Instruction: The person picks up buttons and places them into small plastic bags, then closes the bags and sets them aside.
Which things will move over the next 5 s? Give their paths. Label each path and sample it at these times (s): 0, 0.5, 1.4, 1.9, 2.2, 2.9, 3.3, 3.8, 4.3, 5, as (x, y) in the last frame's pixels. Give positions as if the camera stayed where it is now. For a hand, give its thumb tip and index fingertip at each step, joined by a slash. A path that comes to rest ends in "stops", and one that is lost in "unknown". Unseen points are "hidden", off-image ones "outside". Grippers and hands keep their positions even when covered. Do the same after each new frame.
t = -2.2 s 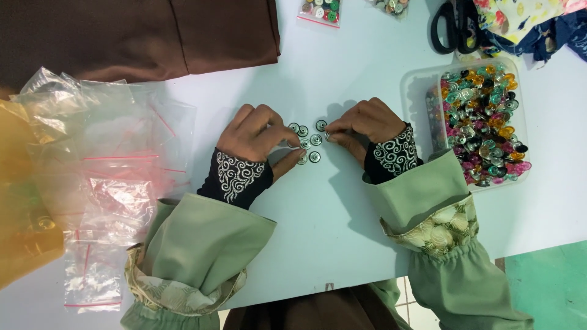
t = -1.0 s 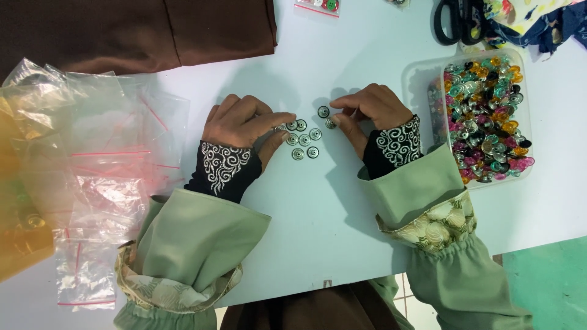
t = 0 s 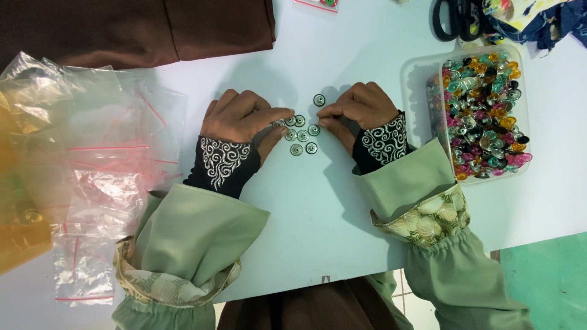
round dark-rimmed button: (314, 130) (314, 130) (313, 116) (314, 110) stops
round dark-rimmed button: (299, 120) (299, 120) (299, 120) (308, 120) (314, 120) (319, 118) stops
round dark-rimmed button: (290, 120) (290, 120) (290, 120) (290, 120) (290, 120) (302, 119) (305, 112) stops
round dark-rimmed button: (303, 136) (303, 136) (303, 136) (303, 136) (303, 136) (303, 136) (299, 137) (306, 123) stops
round dark-rimmed button: (311, 148) (311, 148) (311, 148) (311, 148) (311, 148) (311, 148) (313, 143) (316, 138) (318, 132) (298, 138)
round dark-rimmed button: (278, 123) (279, 121) (280, 121) (279, 121) (279, 121) (279, 123) (280, 116) (284, 117) (287, 119) (289, 117)
left hand: (278, 120)/(285, 113) (280, 119)/(288, 112) (279, 119)/(287, 112) (279, 120)/(287, 109) (280, 120)/(288, 108) (281, 121)/(285, 114) (275, 110)/(273, 109) (277, 115)/(278, 112) (278, 120)/(286, 115) (288, 130)/(284, 131)
right hand: (320, 114)/(320, 110) (320, 105)/(310, 102) (313, 112)/(313, 110) (297, 120)/(300, 119) (312, 117)/(314, 120) (304, 110)/(306, 110) (292, 135)/(299, 132) (304, 118)/(310, 120) (322, 131)/(325, 123) (304, 132)/(308, 131)

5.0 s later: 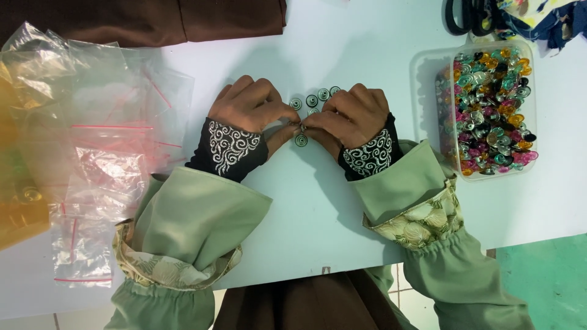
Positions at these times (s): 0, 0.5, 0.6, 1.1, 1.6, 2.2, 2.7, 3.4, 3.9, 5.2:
round dark-rimmed button: (329, 106) (329, 106) (329, 106) (329, 106) (329, 106) (329, 106) (329, 106) (329, 106) (329, 106) (333, 122)
round dark-rimmed button: (301, 140) (300, 141) (300, 141) (280, 137) (284, 122) (284, 122) (284, 122) (284, 122) (284, 122) (277, 126)
round dark-rimmed button: (295, 124) (281, 109) stops
left hand: (295, 117)/(291, 118) (279, 105)/(275, 103) (279, 109)/(276, 103) (273, 109)/(279, 106) (281, 126)/(278, 99) (283, 128)/(281, 96) (284, 131)/(284, 96) (285, 132)/(283, 94) (301, 128)/(290, 89) (298, 134)/(299, 96)
right hand: (310, 121)/(314, 120) (305, 135)/(311, 130) (303, 138)/(306, 130) (281, 133)/(283, 129) (348, 90)/(339, 82) (331, 102)/(330, 94) (315, 109)/(315, 104) (320, 102)/(321, 86) (336, 118)/(328, 85) (339, 130)/(331, 99)

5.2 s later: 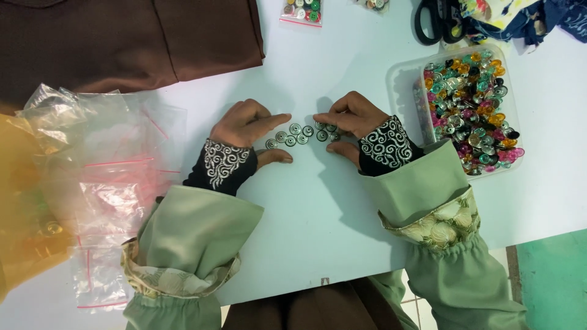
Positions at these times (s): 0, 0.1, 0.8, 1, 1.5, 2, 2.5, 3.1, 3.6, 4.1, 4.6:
small clear zip bag: (116, 188) (116, 188) (116, 188) (116, 188) (116, 188) (116, 188) (116, 188) (116, 188) (116, 188) (126, 191) (157, 192)
round dark-rimmed button: (307, 131) (307, 131) (307, 127) (306, 124) (306, 116) (306, 113) hidden hidden hidden hidden hidden
left hand: (289, 150)/(286, 117) (283, 144)/(283, 120) (295, 140)/(295, 122) (290, 136)/(292, 127) (286, 134)/(280, 121) (292, 135)/(293, 120) (299, 150)/(292, 117) (308, 163)/(284, 113) (165, 299)/(98, 285) (168, 254)/(75, 258) (171, 258)/(65, 264)
right hand: (327, 143)/(316, 116) (326, 141)/(316, 117) (317, 136)/(309, 116) (314, 136)/(308, 120) (315, 136)/(309, 118) (318, 131)/(309, 109) (320, 142)/(310, 111) (324, 131)/(320, 92) (273, 189)/(262, 160) (112, 233)/(102, 232) (169, 224)/(165, 218)

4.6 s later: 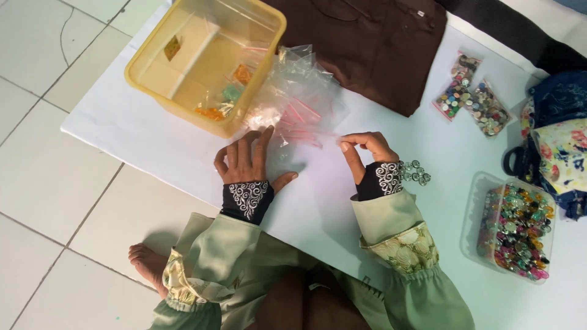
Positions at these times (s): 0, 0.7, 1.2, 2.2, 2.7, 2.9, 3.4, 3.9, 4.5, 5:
small clear zip bag: (314, 136) (415, 127) (420, 148) (416, 153) (411, 143) (412, 145) (418, 142) (414, 142) (405, 146) (404, 136)
left hand: (294, 177)/(272, 126) (429, 125)/(418, 130) (434, 148)/(434, 139) (441, 143)/(448, 142) (427, 162)/(432, 113) (417, 134)/(420, 114) (417, 130)/(420, 117) (419, 127)/(420, 114) (444, 139)/(454, 135) (434, 140)/(444, 123)
right hand: (341, 145)/(342, 141) (428, 153)/(427, 148) (445, 154)/(466, 138) (444, 158)/(443, 158) (459, 157)/(457, 154) (456, 157)/(458, 159) (480, 153)/(470, 147) (458, 155)/(459, 146) (417, 164)/(428, 142) (451, 161)/(465, 142)

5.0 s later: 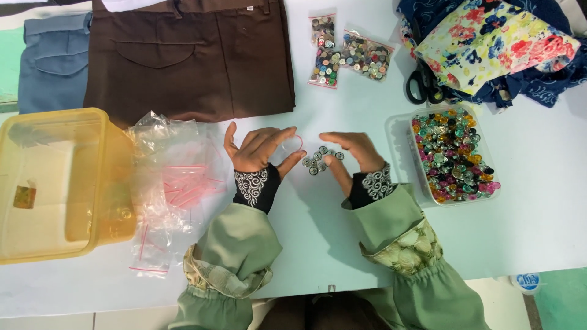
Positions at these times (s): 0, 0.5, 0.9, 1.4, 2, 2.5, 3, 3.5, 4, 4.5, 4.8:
left hand: (301, 147)/(295, 131) (306, 151)/(293, 123) (314, 157)/(303, 130) (313, 160)/(303, 133) (310, 160)/(296, 129) (308, 157)/(295, 128) (313, 162)/(301, 130) stops
right hand: (327, 159)/(325, 136) (327, 163)/(320, 149) (325, 162)/(319, 159) (340, 149)/(331, 142) (328, 143)/(322, 133) (308, 169)/(306, 164) (321, 153)/(323, 145) (317, 150)/(308, 140) (327, 176)/(324, 167) (332, 151)/(334, 155) (311, 153)/(304, 138)

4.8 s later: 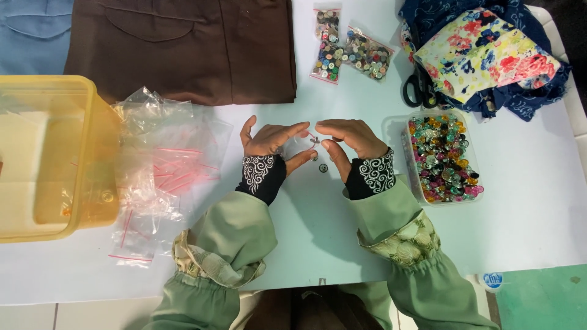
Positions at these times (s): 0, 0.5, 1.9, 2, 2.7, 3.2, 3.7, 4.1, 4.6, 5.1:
small clear zip bag: (298, 146) (297, 144) (297, 145) (297, 145) (298, 148) (297, 149) (298, 149) (304, 148) (325, 141) (317, 147)
left hand: (317, 155)/(310, 122) (316, 152)/(308, 120) (315, 155)/(308, 123) (314, 154)/(306, 124) (316, 156)/(309, 125) (315, 157)/(308, 127) (314, 163)/(312, 130) (320, 162)/(309, 119) (317, 170)/(323, 154) (319, 177)/(320, 147)
right hand: (321, 143)/(317, 127) (309, 174)/(308, 167) (327, 138)/(321, 131) (333, 146)/(323, 133) (339, 177)/(337, 176) (347, 166)/(336, 166) (313, 145)/(306, 139) (320, 149)/(318, 148) (333, 139)/(339, 120) (331, 135)/(330, 139)

